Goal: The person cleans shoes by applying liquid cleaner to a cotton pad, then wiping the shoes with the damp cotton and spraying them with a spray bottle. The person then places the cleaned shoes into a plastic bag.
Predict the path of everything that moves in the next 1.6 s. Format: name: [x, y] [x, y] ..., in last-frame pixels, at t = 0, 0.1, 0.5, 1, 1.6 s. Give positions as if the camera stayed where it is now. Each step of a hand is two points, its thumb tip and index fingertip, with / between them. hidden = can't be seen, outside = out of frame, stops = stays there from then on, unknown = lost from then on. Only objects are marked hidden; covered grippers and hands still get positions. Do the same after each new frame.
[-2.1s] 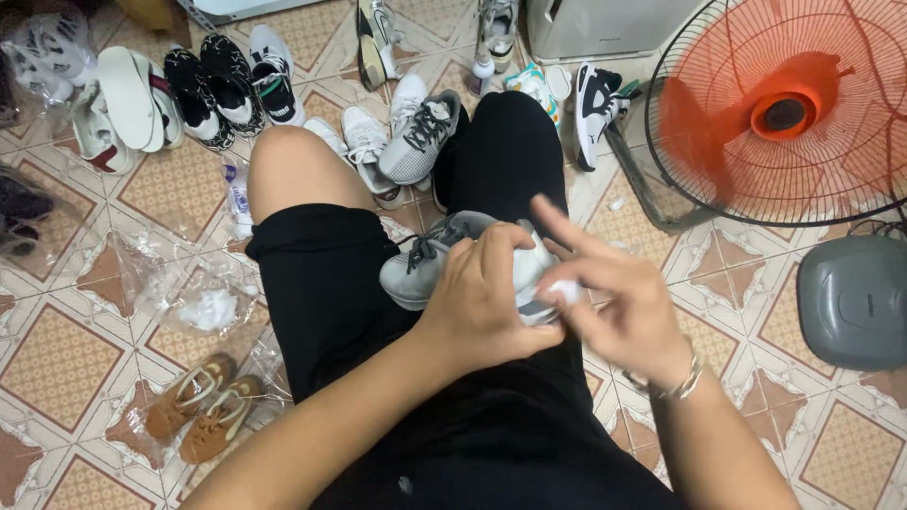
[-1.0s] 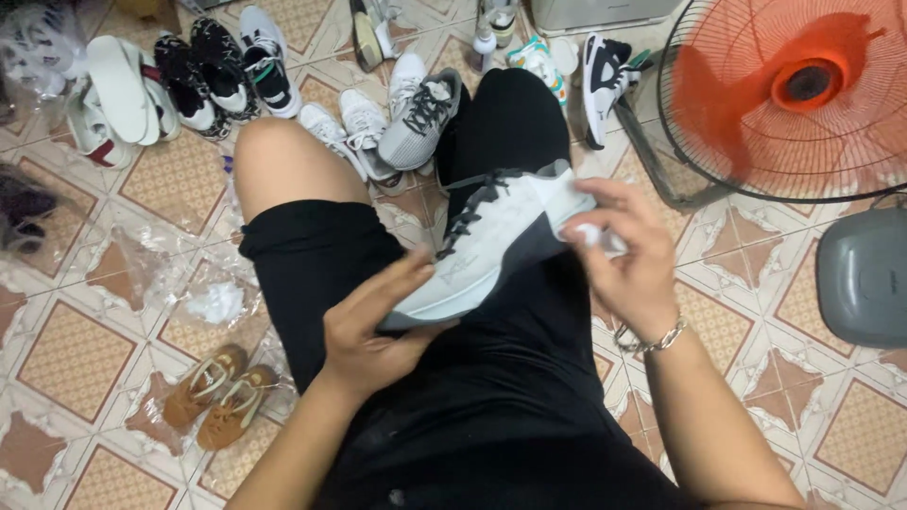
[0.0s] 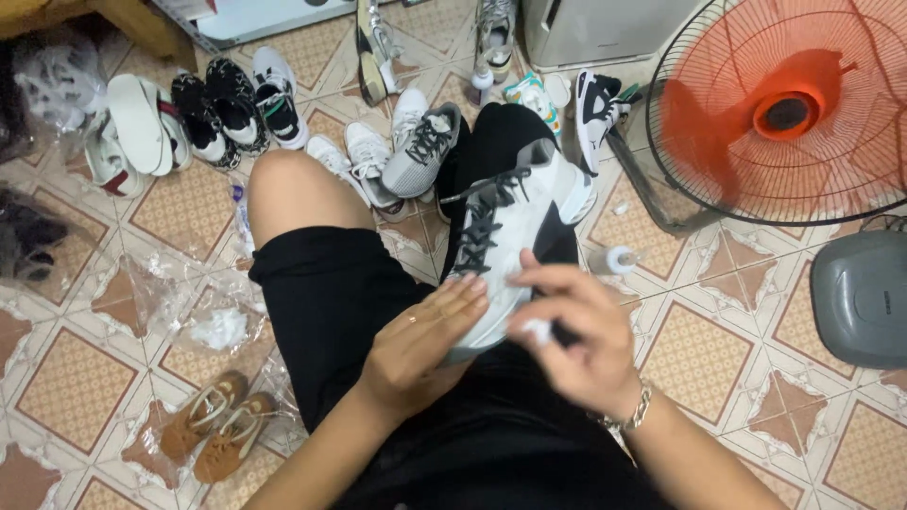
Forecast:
grey knit sneaker with dark laces: [507, 241] [509, 253] [456, 282] [482, 294] [477, 229]
small white cotton pad: [536, 331] [612, 283] hidden hidden hidden
white spray bottle: [616, 261] [616, 261] [616, 261] [617, 252] [642, 306]
left hand: [479, 337]/[479, 294] [450, 346]/[466, 309] [367, 349]/[391, 309] [426, 318]/[427, 281] [435, 278]/[409, 227]
right hand: [526, 316]/[523, 309] [591, 273]/[589, 268] [620, 241]/[639, 212] [613, 251]/[645, 235] [646, 271]/[634, 209]

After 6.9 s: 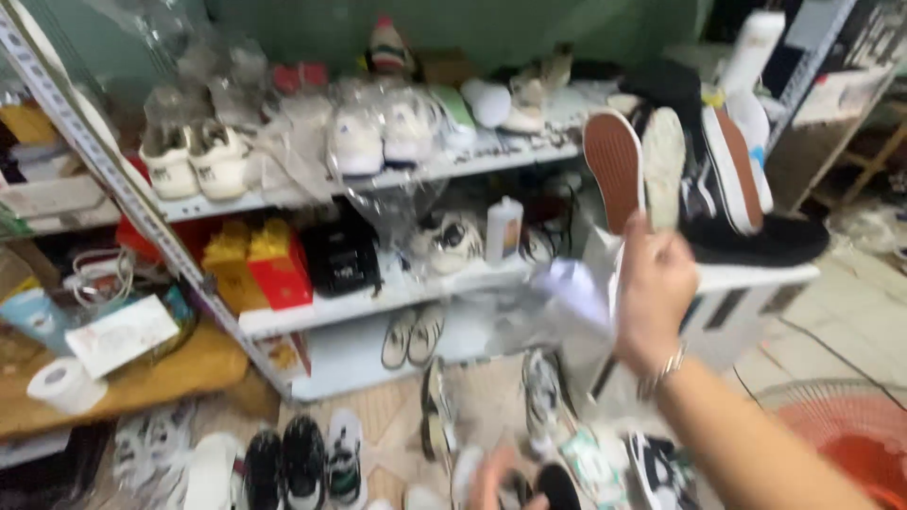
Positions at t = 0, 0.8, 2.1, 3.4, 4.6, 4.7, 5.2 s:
grey knit sneaker with dark laces: hidden outside outside outside outside outside [447, 498]
clear plastic bag: [570, 295] outside outside outside outside outside [434, 504]
right hand: [639, 227]/[640, 270] [589, 503]/[625, 488] outside outside outside outside/[543, 495] outside/[527, 503]

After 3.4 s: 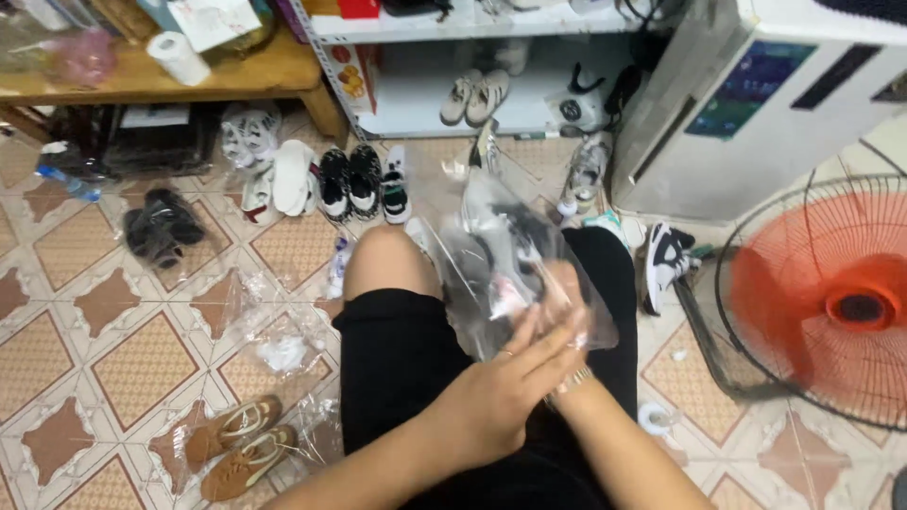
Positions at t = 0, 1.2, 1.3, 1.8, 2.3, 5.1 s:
grey knit sneaker with dark laces: [503, 262] [438, 235] [446, 218] [469, 212] [455, 230] [111, 349]
grey knit sneaker with dark laces: [509, 254] [509, 254] [509, 254] [512, 253] [573, 204] [105, 387]
clear plastic bag: [517, 269] [426, 229] [434, 215] [457, 213] [415, 219] [117, 360]
left hand: [509, 392]/[569, 334] [403, 242]/[441, 193] [413, 227]/[445, 181] [435, 217]/[453, 173] [449, 240]/[457, 191] [355, 360]/[354, 347]
right hand: [508, 293]/[538, 271] [567, 273]/[562, 263] [560, 269]/[554, 259] [537, 269]/[538, 265] [592, 248]/[615, 244] [619, 239]/[618, 232]

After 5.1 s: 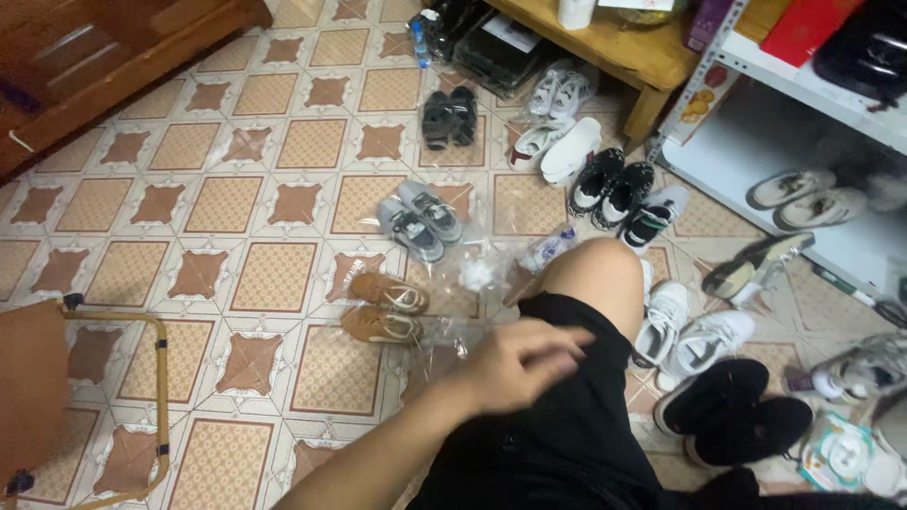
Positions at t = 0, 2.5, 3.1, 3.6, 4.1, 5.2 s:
small white cotton pad: hidden hidden hidden outside outside [736, 446]
white leather sneaker with small logo: [706, 347] [706, 347] [688, 344] [680, 360] [763, 378] [631, 421]
left hand: [570, 365]/[576, 355] outside [648, 400]/[657, 382] [669, 368]/[666, 355] [724, 374]/[715, 372] [584, 401]/[582, 390]
right hand: [863, 478]/[869, 470] outside outside outside outside [743, 449]/[752, 442]

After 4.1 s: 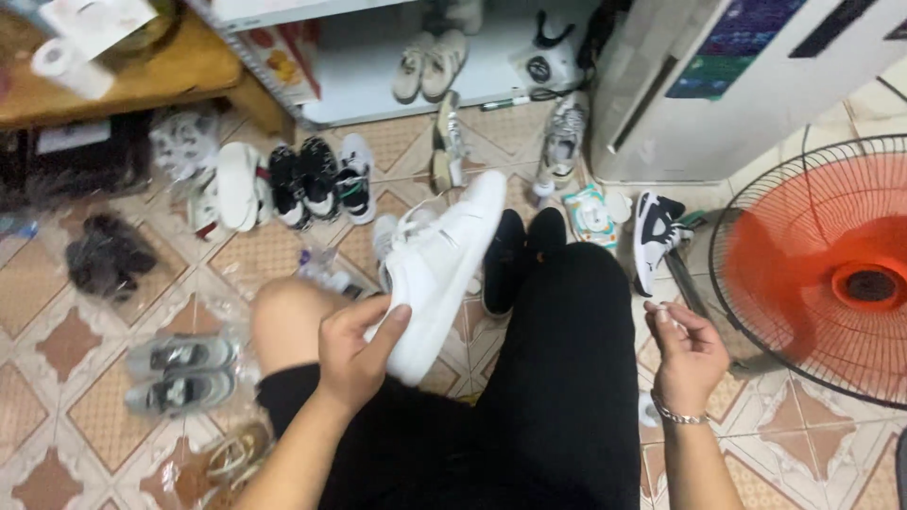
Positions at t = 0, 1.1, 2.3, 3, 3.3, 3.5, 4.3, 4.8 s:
small white cotton pad: [659, 310] [464, 342] [416, 410] [426, 399] [409, 431] [386, 407] hidden hidden
white leather sneaker with small logo: [439, 276] [380, 406] [380, 406] [382, 406] [386, 412] [388, 420] stops
left hand: [404, 313]/[407, 310] [363, 418]/[361, 407] [366, 413]/[362, 408] [368, 413]/[364, 409] [380, 431]/[376, 396] [396, 458]/[390, 405] [397, 460]/[395, 409] [401, 487]/[396, 411]
right hand: [664, 315]/[668, 310] [470, 339]/[467, 331] [424, 410]/[421, 406] [426, 410]/[423, 408] [411, 436]/[408, 430] [394, 405]/[392, 398] [384, 423]/[377, 416] [388, 453]/[378, 454]

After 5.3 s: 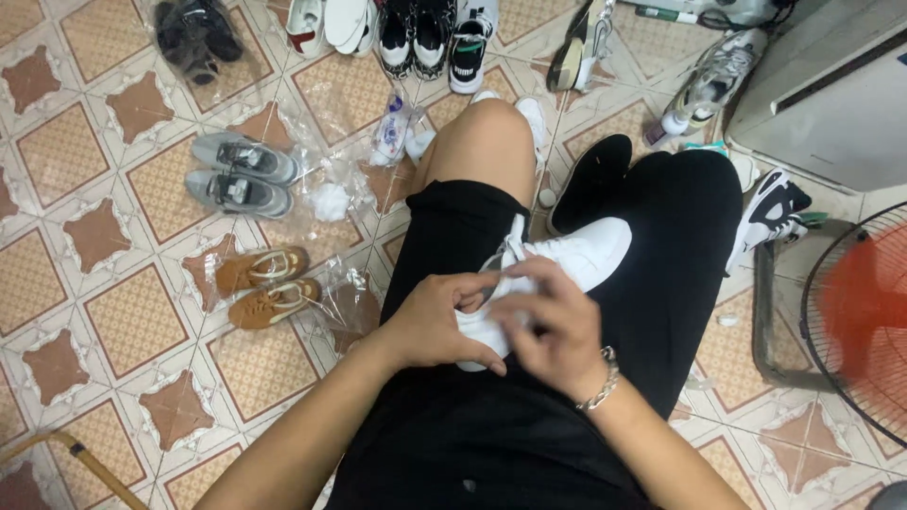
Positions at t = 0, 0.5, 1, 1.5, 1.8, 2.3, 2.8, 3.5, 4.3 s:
small white cotton pad: hidden [513, 297] [520, 287] [527, 277] [531, 288] [538, 285] [532, 280] [743, 276] [629, 278]
white leather sneaker with small logo: [541, 286] [537, 289] [537, 290] [547, 289] [547, 293] [547, 295] [544, 299] [566, 278] [554, 281]
left hand: [499, 370]/[504, 283] [493, 377]/[502, 269] [500, 370]/[503, 278] [509, 384]/[509, 287] [507, 391]/[514, 289] [509, 392]/[513, 291] [509, 395]/[511, 299] [493, 340]/[550, 331] [487, 358]/[539, 340]
right hand: [514, 304]/[505, 296] [517, 305]/[515, 298] [551, 290]/[557, 281] [534, 279]/[536, 271] [534, 289]/[536, 282] [547, 284]/[550, 277] [542, 280]/[545, 273] [746, 284]/[752, 282] [637, 277]/[643, 268]

